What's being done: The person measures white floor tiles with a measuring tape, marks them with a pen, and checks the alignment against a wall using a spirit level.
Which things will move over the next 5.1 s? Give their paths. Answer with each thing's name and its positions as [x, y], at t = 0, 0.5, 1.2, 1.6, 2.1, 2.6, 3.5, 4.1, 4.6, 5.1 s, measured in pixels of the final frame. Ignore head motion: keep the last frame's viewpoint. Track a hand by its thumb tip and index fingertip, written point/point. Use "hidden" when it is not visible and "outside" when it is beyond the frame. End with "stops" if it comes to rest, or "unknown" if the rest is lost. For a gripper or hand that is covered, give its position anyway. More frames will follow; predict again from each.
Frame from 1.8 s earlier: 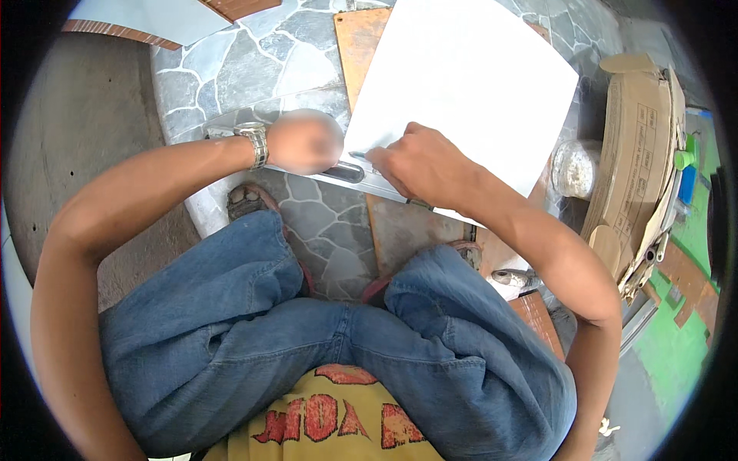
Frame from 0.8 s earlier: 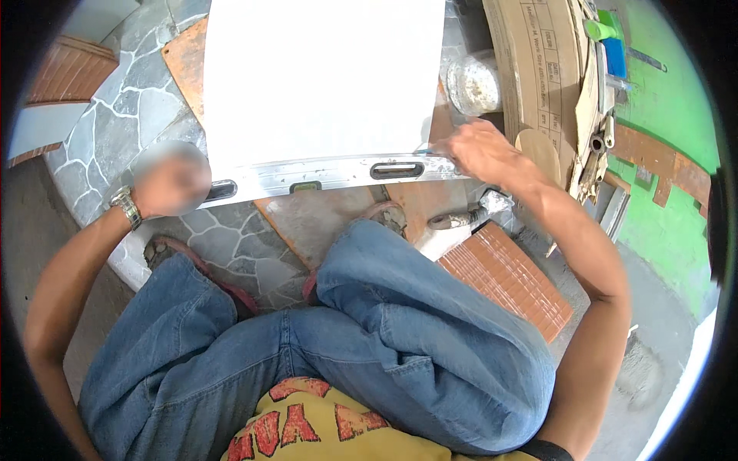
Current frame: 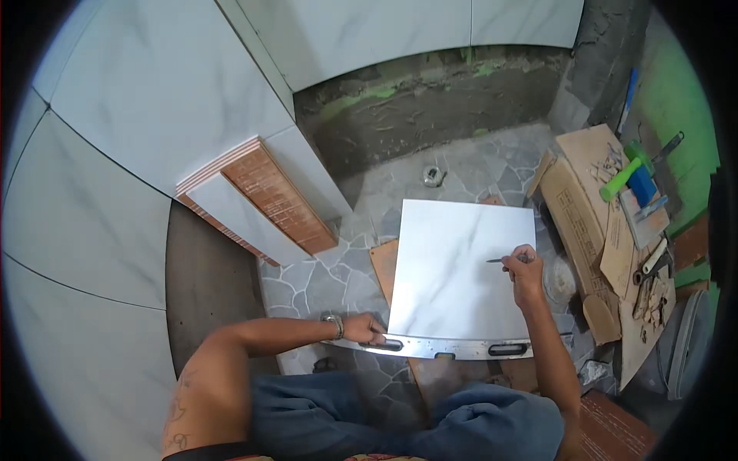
blue pen: [506, 260] [499, 281] [479, 287] [483, 287] [458, 151] [420, 62] [428, 61] [431, 176] [512, 354] [503, 370]
left hand: [385, 341]/[387, 341] [376, 333]/[381, 334] [378, 338]/[382, 337] [381, 336]/[383, 335] [384, 341]/[385, 342] [389, 339]/[389, 339] [391, 338]/[391, 339] [381, 340]/[383, 341] [376, 335]/[375, 340] [398, 362]/[411, 344]
right hand: [504, 259]/[511, 261] [482, 271]/[482, 268] [467, 280]/[467, 280] [471, 279]/[470, 282] [436, 144]/[437, 142] [394, 50]/[397, 48] [401, 49]/[406, 50] [414, 176]/[416, 176] [498, 360]/[503, 339] [488, 383]/[490, 352]

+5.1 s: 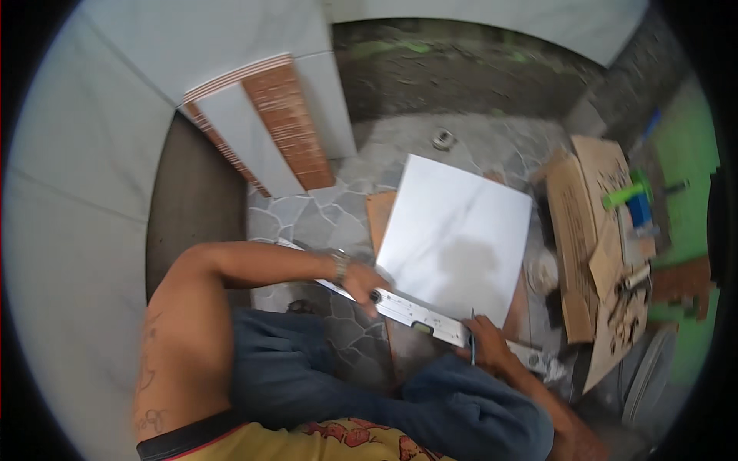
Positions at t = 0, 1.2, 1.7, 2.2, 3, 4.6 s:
blue pen: [473, 342] [506, 335] hidden hidden hidden outside
silver spirit level: [423, 320] [143, 144] [169, 142] [192, 141] hidden hidden
white marble tile with brown back: [588, 444] [588, 444] [588, 444] [588, 444] [588, 444] [542, 447]
left hand: [371, 318]/[385, 302] [87, 59]/[105, 37] unknown
right hand: [457, 353]/[462, 322] [402, 338]/[361, 285] outside/[301, 457] [380, 316]/[371, 333] [420, 259]/[410, 243] outside

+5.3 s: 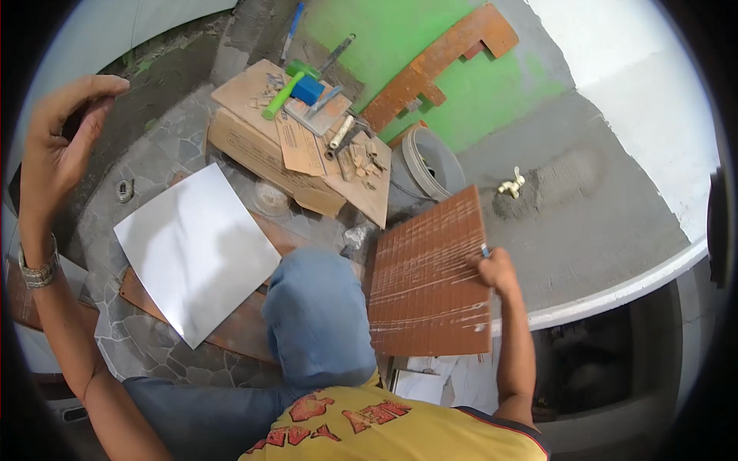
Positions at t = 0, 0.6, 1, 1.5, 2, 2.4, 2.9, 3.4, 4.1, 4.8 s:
blue pen: [485, 250] [667, 156] [628, 60] [582, 147] [521, 119] [440, 156] [316, 255] [304, 233] [303, 227] [300, 227]
white marble tile with brown back: [429, 279] [484, 197] [435, 123] [539, 76] [416, 189] [328, 192] [246, 309] [248, 288] [247, 274] [246, 277]
left hand: [94, 114]/[110, 95] [322, 143]/[314, 128] [267, 115]/[265, 106] [91, 165]/[137, 92] [195, 258]/[228, 208] [218, 287]/[206, 226] [222, 392]/[214, 373] [212, 359]/[210, 344] [210, 339]/[205, 326] [218, 339]/[216, 337]
right hand: [470, 259]/[475, 261] [626, 143]/[617, 153] [581, 41]/[574, 57] [560, 132]/[569, 114] [506, 109]/[502, 90] [426, 149]/[406, 147] [307, 255]/[300, 256] [298, 233]/[294, 235] [297, 226]/[298, 230] [298, 231]/[294, 226]

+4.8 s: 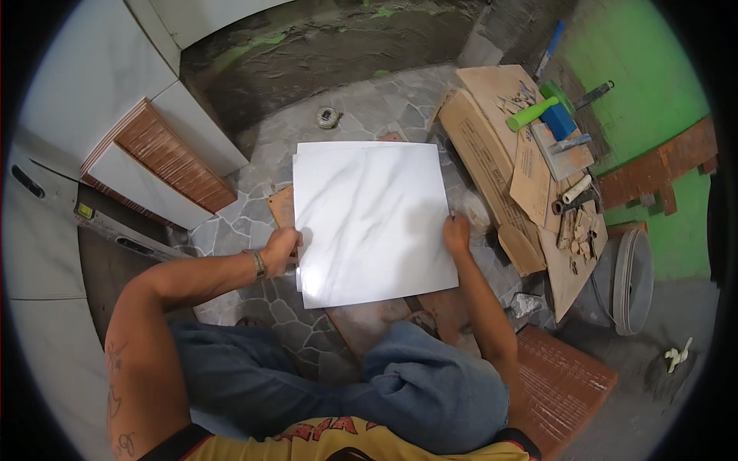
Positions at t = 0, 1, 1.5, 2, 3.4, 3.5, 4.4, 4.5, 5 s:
blue pen: [452, 218] [421, 201] hidden hidden [403, 238] [402, 227] [404, 225] [400, 225] [328, 324]
white marble tile with brown back: [372, 221] [352, 225] [366, 228] [366, 222] stops
tape measure with green blade: [327, 116] [327, 116] [327, 116] [327, 116] [321, 115] [322, 111] outside outside outside
left hand: [303, 240]/[304, 239] [289, 264]/[291, 266] [309, 256]/[310, 258] outside [329, 134]/[336, 115] [325, 119]/[328, 99] outside outside outside
right hand: [448, 219]/[448, 215] [427, 208]/[428, 205] [435, 216]/[436, 209] [402, 237]/[394, 229] [398, 233]/[393, 226] [394, 223]/[389, 217] [395, 208]/[392, 208] [394, 206]/[388, 200] [324, 296]/[315, 334]

